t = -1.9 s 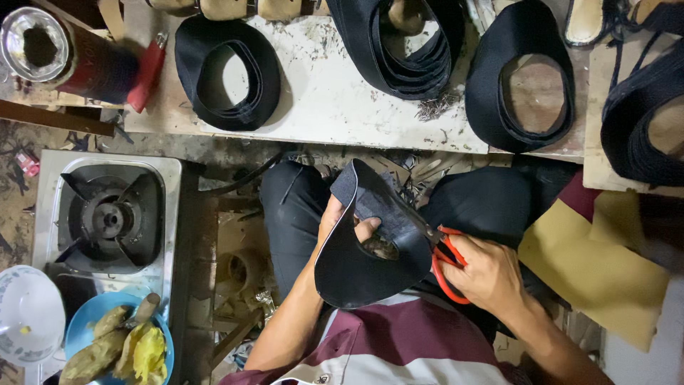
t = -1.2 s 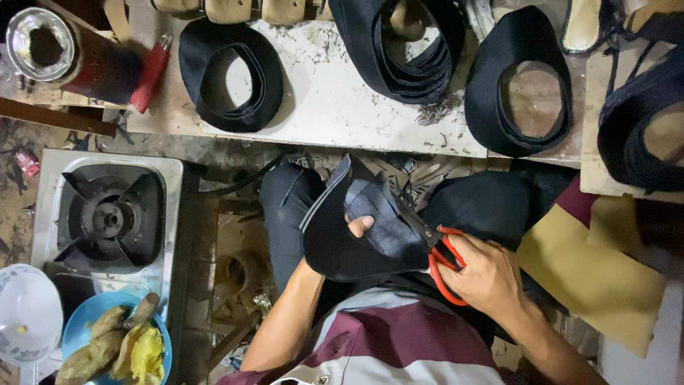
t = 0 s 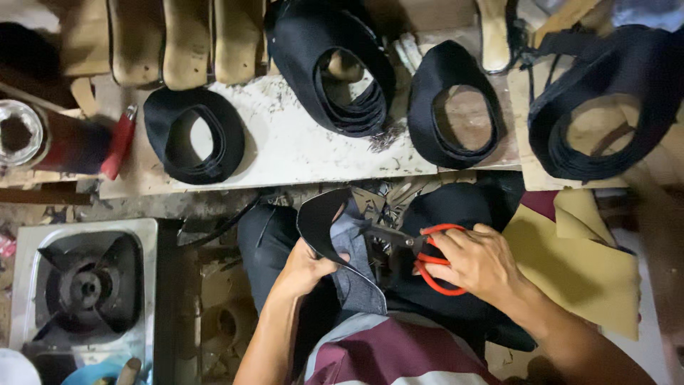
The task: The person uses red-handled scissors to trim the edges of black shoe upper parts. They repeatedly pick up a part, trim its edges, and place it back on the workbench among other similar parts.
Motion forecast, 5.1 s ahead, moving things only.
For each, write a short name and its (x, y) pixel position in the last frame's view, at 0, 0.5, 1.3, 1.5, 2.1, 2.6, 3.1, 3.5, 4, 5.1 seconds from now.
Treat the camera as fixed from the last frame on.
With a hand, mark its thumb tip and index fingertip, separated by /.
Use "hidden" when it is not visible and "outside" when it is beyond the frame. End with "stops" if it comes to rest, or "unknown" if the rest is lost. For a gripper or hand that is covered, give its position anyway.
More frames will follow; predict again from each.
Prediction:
red-handled scissors: (418, 245) (418, 248) (419, 242) (414, 238) (397, 216) (408, 230) (413, 263) (418, 264) (417, 265) (409, 257)
black shoe upper: (342, 246) (342, 250) (320, 284) (345, 288) (358, 294) (357, 290) (328, 280) (335, 279) (329, 276) (342, 282)
left hand: (349, 260)/(341, 217) (349, 263)/(345, 226) (333, 231)/(325, 210) (343, 233)/(337, 215) (354, 275)/(361, 266) (364, 244)/(360, 227) (337, 233)/(327, 209) (341, 234)/(330, 208) (342, 239)/(319, 206) (357, 255)/(339, 215)
right hand: (422, 270)/(429, 231) (422, 273)/(430, 233) (412, 267)/(414, 253) (399, 273)/(402, 246) (403, 247)/(394, 222) (394, 260)/(401, 237) (410, 295)/(422, 261) (416, 292)/(436, 259) (415, 295)/(435, 261) (407, 283)/(424, 247)

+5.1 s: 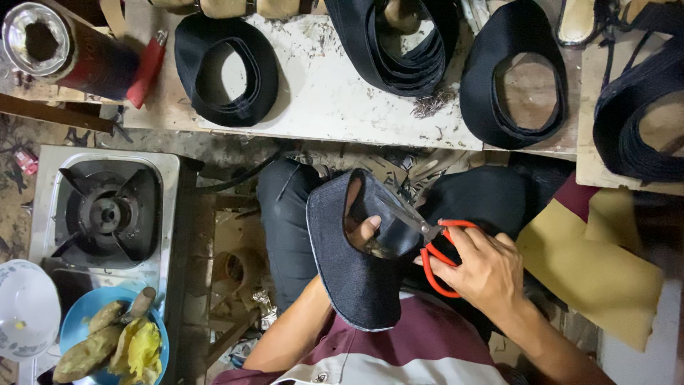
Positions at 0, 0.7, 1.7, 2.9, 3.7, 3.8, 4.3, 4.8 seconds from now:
red-handled scissors: (430, 234) (430, 235) (429, 237) (428, 231) (425, 228) (426, 228) (441, 274) (479, 230)
black shoe upper: (356, 248) (355, 251) (336, 238) (344, 242) (345, 237) (351, 236) (325, 234) (450, 154)
left hand: (376, 224)/(363, 181) (374, 220)/(361, 183) (360, 207)/(345, 175) (373, 218)/(360, 181) (376, 221)/(360, 187) (376, 223)/(362, 187) (375, 213)/(352, 180) (344, 228)/(386, 186)
right hand: (423, 259)/(447, 226) (427, 262)/(445, 242) (425, 264)/(447, 240) (425, 258)/(443, 237) (426, 252)/(439, 230) (428, 252)/(441, 229) (417, 274)/(427, 248) (480, 218)/(474, 212)

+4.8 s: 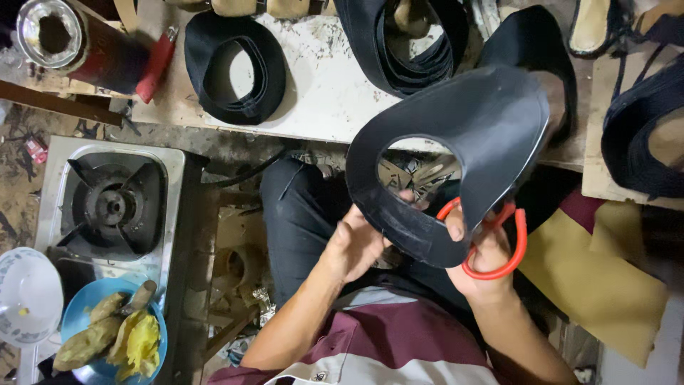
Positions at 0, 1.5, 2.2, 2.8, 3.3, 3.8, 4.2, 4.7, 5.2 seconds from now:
red-handled scissors: (481, 237) (452, 219) (442, 223) (440, 223) (438, 220) (443, 217) (442, 210) (443, 215) (442, 216)
black shoe upper: (454, 160) (235, 55) (232, 48) hidden hidden hidden hidden hidden hidden
stack of black shoe uppers: (235, 67) (235, 67) (238, 65) (251, 67) (274, 67) (279, 63) (232, 84) (237, 87) (234, 75)
left hand: (344, 230)/(388, 190) (282, 166)/(292, 123) (286, 127)/(270, 82) (289, 125)/(278, 88) (341, 123)/(341, 110) (329, 119)/(335, 82) (261, 171)/(230, 145) (280, 179)/(249, 166) (279, 164)/(257, 152)
right hand: (482, 226)/(476, 219) (428, 235)/(428, 224) (419, 239)/(419, 230) (419, 238)/(419, 230) (417, 238)/(416, 227) (423, 236)/(423, 225) (422, 230)/(423, 220) (423, 235)/(423, 225) (421, 236)/(422, 226)

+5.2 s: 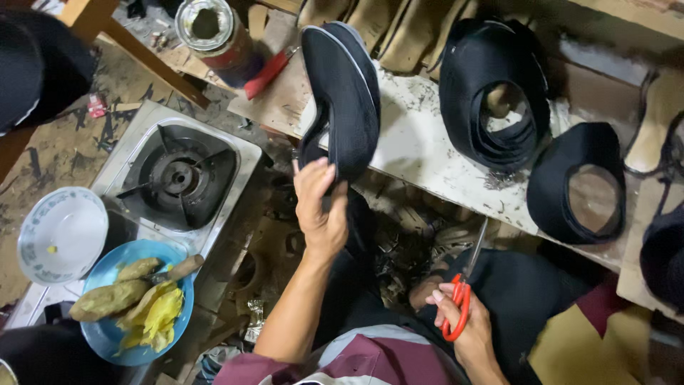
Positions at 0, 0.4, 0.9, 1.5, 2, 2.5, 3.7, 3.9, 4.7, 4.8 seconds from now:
red-handled scissors: (464, 281) (459, 290) (460, 292) (469, 285) (475, 264) (465, 276) (470, 290) (456, 291) (441, 288) (443, 287)
black shoe upper: hidden hidden hidden (416, 188) (398, 289) (382, 267) (376, 242) (405, 245) (404, 252) (412, 258)
left hand: (343, 186)/(334, 170) (374, 162)/(384, 125) (469, 201)/(490, 169) (414, 207)/(414, 200) (414, 246)/(420, 235) (409, 257)/(411, 206) (398, 242)/(400, 190) (408, 240)/(401, 191) (407, 255)/(406, 202) (409, 256)/(410, 203)
right hand: (440, 295)/(441, 286) (435, 300)/(435, 292) (435, 301)/(435, 293) (443, 294)/(444, 285) (442, 280)/(458, 268) (451, 304)/(465, 282) (460, 327)/(486, 292) (444, 314)/(467, 289) (433, 300)/(446, 289) (435, 300)/(449, 282)

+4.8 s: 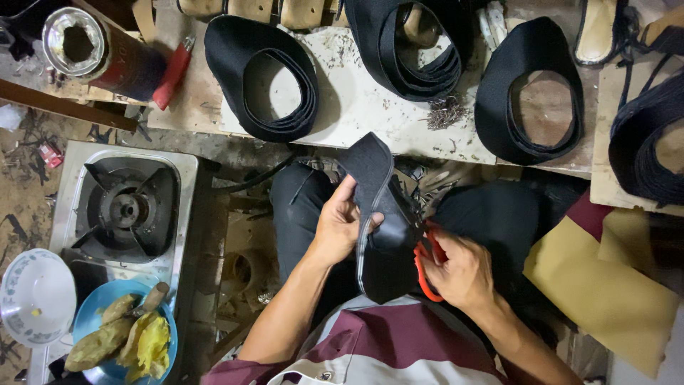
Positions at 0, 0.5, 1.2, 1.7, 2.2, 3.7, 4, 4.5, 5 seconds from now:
red-handled scissors: (422, 237) (440, 220) (443, 223) (440, 245) (434, 243) (433, 245) (435, 238) (442, 236) (448, 240)
black shoe upper: (383, 219) (377, 223) (387, 255) (384, 246) (375, 243) (341, 224) (345, 212) (344, 219) (336, 217)
left hand: (379, 218)/(366, 164) (383, 220)/(374, 178) (385, 223)/(385, 198) (374, 216)/(367, 186) (373, 224)/(365, 190) (361, 225)/(358, 184) (364, 230)/(361, 185) (367, 238)/(368, 188) (361, 242)/(368, 190)
right hand: (417, 252)/(427, 231) (443, 233)/(430, 239) (427, 245)/(442, 241) (435, 279)/(452, 241) (427, 273)/(444, 239) (425, 274)/(445, 242) (431, 265)/(450, 231) (435, 267)/(455, 230) (451, 267)/(465, 230)

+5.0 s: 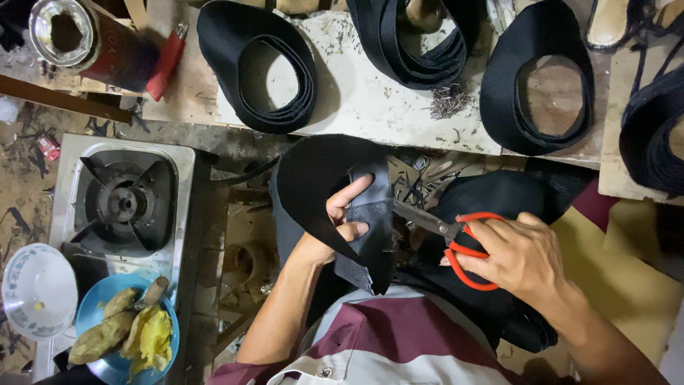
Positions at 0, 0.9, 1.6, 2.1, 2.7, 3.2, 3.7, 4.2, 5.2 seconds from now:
red-handled scissors: (451, 232) (475, 212) (454, 184) (433, 209) (429, 245) (434, 252) (434, 250) (431, 240) (430, 242)
black shoe upper: (337, 209) (344, 241) (372, 258) (363, 253) (359, 238) (359, 244) (355, 238) (369, 238) (355, 221)
left hand: (362, 234)/(369, 181) (384, 220)/(386, 200) (383, 251)/(389, 240) (384, 211)/(386, 200) (363, 204)/(355, 208) (362, 209)/(355, 208) (371, 211)/(364, 199) (382, 220)/(371, 204) (361, 207)/(353, 190)
right hand: (453, 260)/(468, 221) (430, 243)/(452, 206) (438, 215)/(431, 192) (412, 241)/(420, 220) (421, 277)/(437, 243) (429, 279)/(455, 255) (427, 275)/(454, 252) (432, 268)/(452, 242) (427, 269)/(439, 265)

